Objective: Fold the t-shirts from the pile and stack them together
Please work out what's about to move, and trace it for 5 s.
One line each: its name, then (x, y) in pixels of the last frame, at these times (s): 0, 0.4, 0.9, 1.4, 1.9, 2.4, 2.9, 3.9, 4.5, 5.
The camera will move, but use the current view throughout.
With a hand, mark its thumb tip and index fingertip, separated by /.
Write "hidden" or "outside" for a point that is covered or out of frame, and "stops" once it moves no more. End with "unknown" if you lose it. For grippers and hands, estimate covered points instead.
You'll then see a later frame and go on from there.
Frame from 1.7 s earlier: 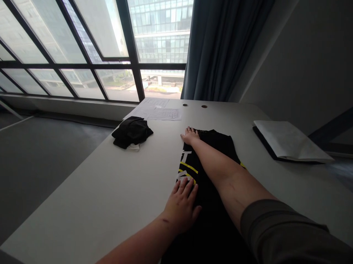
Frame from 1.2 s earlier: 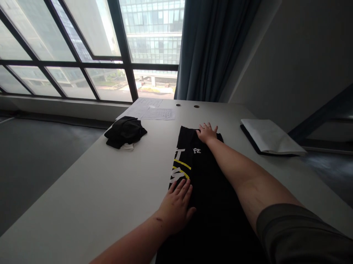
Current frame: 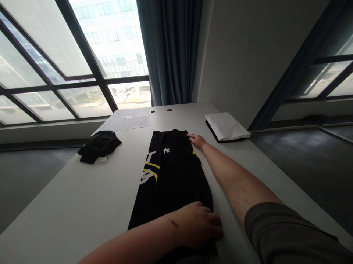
black t-shirt with white and yellow print: (173, 180) (165, 180) (163, 178) (167, 173) (167, 171) (167, 171) (163, 170) (161, 180) (161, 188) (166, 174)
left hand: (212, 241)/(214, 237) (168, 241)/(169, 245) (164, 236)/(166, 226) (158, 206)/(160, 186) (156, 201)/(158, 183) (158, 201)/(157, 183) (158, 201)/(157, 183) (128, 236)/(145, 228) (131, 243)/(146, 235) (146, 183)/(147, 181)
right hand: (190, 138)/(187, 134) (173, 135)/(170, 132) (165, 140)/(168, 135) (166, 134)/(169, 130) (166, 135)/(166, 134) (164, 136)/(164, 132) (164, 170)/(164, 159) (190, 228)/(179, 229) (192, 245)/(181, 243) (185, 181)/(185, 182)

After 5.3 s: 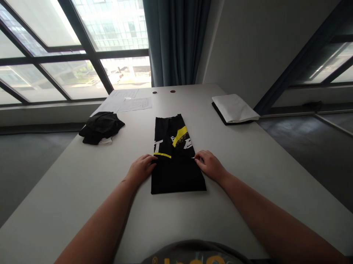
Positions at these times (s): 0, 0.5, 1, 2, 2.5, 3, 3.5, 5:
black t-shirt with white and yellow print: (175, 153) (174, 152) (174, 152) (174, 153) (174, 152) (175, 153) (177, 170) (178, 169)
left hand: (155, 164)/(157, 160) (157, 162)/(159, 160) (155, 160)/(156, 161) (151, 160)/(151, 162) (153, 194)/(152, 188) (154, 187)/(156, 183) (154, 202)/(157, 197) (158, 130)/(157, 125)
right hand: (197, 159)/(196, 161) (177, 157)/(171, 155) (168, 160)/(164, 157) (194, 152)/(194, 154) (205, 192)/(203, 189) (206, 188)/(202, 189) (212, 203)/(210, 202) (185, 125)/(182, 123)

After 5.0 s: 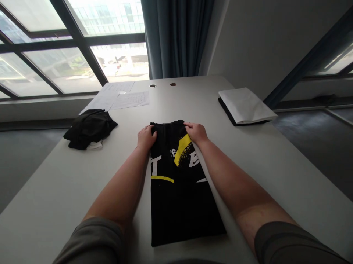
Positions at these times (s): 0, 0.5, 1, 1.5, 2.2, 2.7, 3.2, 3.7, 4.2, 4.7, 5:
black t-shirt with white and yellow print: (179, 177) (179, 178) (179, 181) (180, 186) (180, 184) (179, 191) (179, 190) (181, 212) (181, 181) stops
left hand: (155, 132)/(155, 126) (157, 129)/(157, 122) (154, 137)/(148, 125) (160, 152)/(164, 149) (165, 154)/(168, 143) (155, 230)/(159, 211) (150, 225)/(165, 220) (144, 230)/(151, 226) (159, 161)/(158, 158) (179, 177)/(179, 162) (173, 174)/(173, 159)
right hand: (187, 126)/(183, 124) (181, 124)/(181, 114) (188, 139)/(184, 127) (188, 148)/(179, 143) (183, 147)/(183, 136) (208, 215)/(197, 194) (219, 220)/(200, 215) (217, 228)/(214, 224) (201, 161)/(199, 158) (186, 177)/(181, 161) (186, 175)/(187, 158)

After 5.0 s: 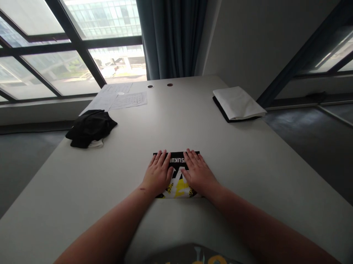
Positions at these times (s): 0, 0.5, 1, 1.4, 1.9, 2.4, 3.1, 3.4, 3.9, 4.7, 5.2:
black t-shirt with white and yellow print: (178, 175) (179, 173) (178, 174) (179, 174) (180, 173) (179, 163) (177, 164) stops
left hand: (171, 167)/(170, 154) (163, 151)/(168, 148) (156, 148)/(159, 148) (160, 153)/(161, 153) (163, 156)/(161, 155) (173, 164)/(173, 152) (160, 168)/(163, 163) (154, 162)/(152, 153) (155, 161)/(152, 153) (157, 159)/(155, 159) (155, 156)/(151, 145)
right hand: (183, 168)/(184, 153) (189, 157)/(183, 149) (191, 156)/(186, 151) (197, 155)/(195, 155) (197, 155)/(195, 153) (189, 160)/(189, 144) (197, 169)/(195, 158) (201, 163)/(198, 159) (198, 161)/(198, 154) (196, 162)/(192, 153) (188, 164)/(182, 151)

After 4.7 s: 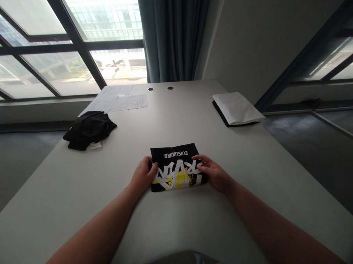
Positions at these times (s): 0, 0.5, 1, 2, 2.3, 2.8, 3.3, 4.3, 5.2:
black t-shirt with white and yellow print: (176, 168) (175, 169) (176, 175) (176, 176) (177, 183) (176, 194) (175, 193) (173, 193) (193, 180)
left hand: (156, 163)/(154, 163) (155, 160)/(150, 148) (155, 164)/(156, 153) (153, 160)/(150, 152) (151, 166)/(156, 161) (165, 171)/(167, 159) (163, 169)/(166, 164) (162, 168)/(166, 163) (157, 166)/(158, 168)
right hand: (197, 167)/(192, 158) (189, 169)/(182, 155) (192, 176)/(183, 155) (190, 169)/(185, 151) (189, 175)/(180, 160) (187, 182)/(176, 165) (187, 179)/(177, 162) (188, 187)/(176, 165) (207, 167)/(189, 154)

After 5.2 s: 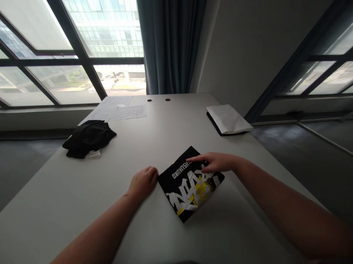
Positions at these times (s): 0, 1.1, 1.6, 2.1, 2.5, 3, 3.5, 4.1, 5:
black t-shirt with white and yellow print: (190, 183) (227, 120) stops
plain black t-shirt: (89, 138) (89, 138) (89, 138) (89, 138) (89, 138) (89, 136) (90, 135) (114, 138) (174, 153)
left hand: (156, 173)/(157, 176) (156, 172)/(156, 175) (156, 172)/(156, 174) (156, 172)/(156, 175) (112, 151)/(111, 146) (97, 146)/(88, 141) (90, 144)/(88, 141) (123, 152)/(127, 145) (143, 157)/(144, 155)
right hand: (203, 173)/(186, 161) (233, 125)/(241, 122) (233, 125)/(242, 121) unknown

